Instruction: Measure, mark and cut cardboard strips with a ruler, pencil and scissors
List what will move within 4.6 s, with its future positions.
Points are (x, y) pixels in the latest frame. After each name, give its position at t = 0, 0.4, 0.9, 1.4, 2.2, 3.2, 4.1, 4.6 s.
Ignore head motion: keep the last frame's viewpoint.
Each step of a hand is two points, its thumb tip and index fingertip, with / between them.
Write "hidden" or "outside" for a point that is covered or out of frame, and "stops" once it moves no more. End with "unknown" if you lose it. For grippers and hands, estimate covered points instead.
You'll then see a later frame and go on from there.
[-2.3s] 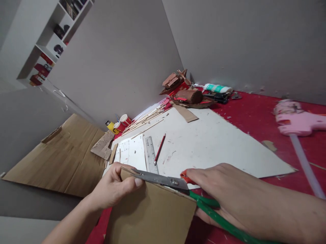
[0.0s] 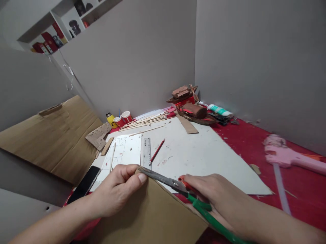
rectangular cardboard piece: (150, 217) (152, 217) (137, 207) (130, 191) (170, 161) (174, 168) stops
green and orange scissors: (186, 192) (186, 192) (181, 168) (179, 165) (216, 166) (113, 190) (108, 166) (106, 159)
left hand: (149, 173)/(136, 189) (148, 172)/(133, 187) (129, 155)/(124, 169) (104, 148)/(111, 148) (144, 137)/(144, 136) (112, 162)/(118, 173) unknown
right hand: (182, 197)/(189, 200) (185, 198)/(190, 202) (179, 175)/(190, 180) (177, 173)/(185, 176) (198, 174)/(214, 182) (176, 237)/(169, 210) (232, 215)/(215, 200) (213, 175)/(204, 165)

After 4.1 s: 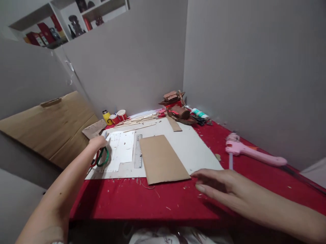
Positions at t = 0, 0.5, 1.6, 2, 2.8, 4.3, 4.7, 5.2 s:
rectangular cardboard piece: (160, 158) (160, 158) (174, 151) (166, 153) (159, 150) (157, 150) (160, 147) (160, 147)
green and orange scissors: (103, 157) (102, 151) (104, 148) stops
red and black pencil: hidden hidden (149, 141) (142, 136) (206, 132) (189, 140) (177, 153) (178, 159)
right hand: (196, 184)/(188, 178) (188, 161)/(184, 155) (178, 136)/(193, 147) (169, 141)/(182, 149) (196, 137)/(196, 137) (179, 152)/(174, 144) (173, 165)/(166, 153) (176, 168)/(166, 157)

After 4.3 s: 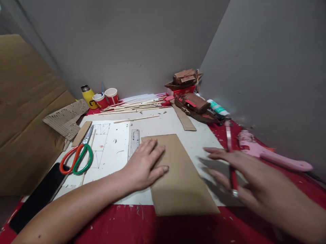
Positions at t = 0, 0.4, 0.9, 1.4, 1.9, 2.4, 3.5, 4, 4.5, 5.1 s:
red and black pencil: (231, 159) (196, 168) (193, 174) (208, 173) (230, 171) (233, 169) (225, 164) (186, 176) (216, 171) (202, 159)
clear plastic ruler: (134, 143) (134, 143) (134, 159) (198, 172) (197, 180) (201, 177) (188, 158) (178, 170) (176, 172) (178, 170)
left hand: (166, 167)/(163, 146) (142, 145)/(140, 131) (133, 143)/(135, 128) (184, 186)/(187, 160) (124, 139)/(124, 139) (115, 139)/(115, 142) (156, 146)/(153, 138) (172, 182)/(175, 157) (175, 190)/(174, 158) (175, 189)/(176, 156)
right hand: (208, 174)/(200, 161) (188, 185)/(179, 166) (190, 187)/(176, 170) unknown

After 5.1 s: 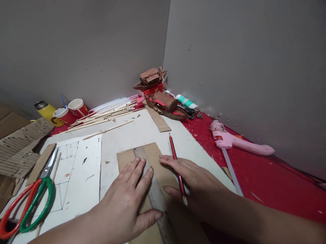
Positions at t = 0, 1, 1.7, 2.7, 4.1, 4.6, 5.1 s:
red and black pencil: (177, 168) (176, 172) (176, 171) (174, 172) (180, 167) (179, 155) (181, 154)
clear plastic ruler: (154, 191) (153, 191) (154, 188) (154, 198) (154, 174) (150, 163) (133, 152)
left hand: (157, 214)/(153, 170) (156, 216)/(155, 171) (157, 212)/(157, 169) (155, 213)/(155, 170) (140, 179)/(136, 156) (132, 169)/(129, 162) (119, 155)/(117, 158)
right hand: (171, 180)/(161, 161) (176, 186)/(157, 168) (175, 184)/(157, 168) (169, 188)/(155, 170) (176, 179)/(162, 165) (173, 164)/(162, 153) (172, 166)/(160, 150)

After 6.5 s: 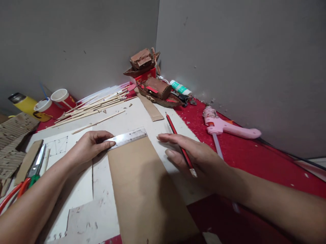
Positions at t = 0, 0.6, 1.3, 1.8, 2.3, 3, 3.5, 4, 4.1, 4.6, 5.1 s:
red and black pencil: (180, 144) (193, 148) (191, 154) (212, 149) (184, 115) (196, 115) (180, 127) (158, 133) (157, 133) (157, 135) (158, 132)
right hand: (169, 152)/(156, 137) (183, 148)/(164, 135) (174, 151)/(164, 141) (171, 142)/(169, 141) (154, 113)/(149, 116) (161, 112)/(157, 115) (146, 132)/(150, 135) (134, 141)/(137, 142) (133, 142)/(136, 142) (133, 142)/(135, 144) (133, 139)/(135, 140)

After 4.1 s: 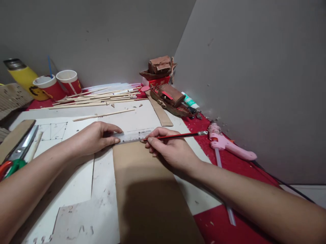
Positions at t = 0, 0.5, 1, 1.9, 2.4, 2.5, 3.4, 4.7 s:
red and black pencil: (175, 136) (174, 138) (177, 135) (232, 147) (231, 154) (233, 154) (217, 163) (200, 179)
clear plastic ruler: (132, 136) (133, 136) (133, 136) (134, 134) (134, 132) (134, 130) (133, 125) (160, 136)
left hand: (122, 140)/(123, 136) (121, 140)/(122, 136) (121, 141)/(124, 137) (117, 141)/(122, 133) (118, 139)/(123, 133) (118, 137)/(122, 132) (119, 131)/(116, 131) (182, 146)/(156, 147)
right hand: (146, 140)/(149, 142) (145, 141)/(146, 143) (147, 137)/(147, 139) (188, 128)/(173, 132) (185, 133)/(171, 136) (186, 132)/(172, 135) (177, 139)/(167, 139) (168, 171)/(175, 130)

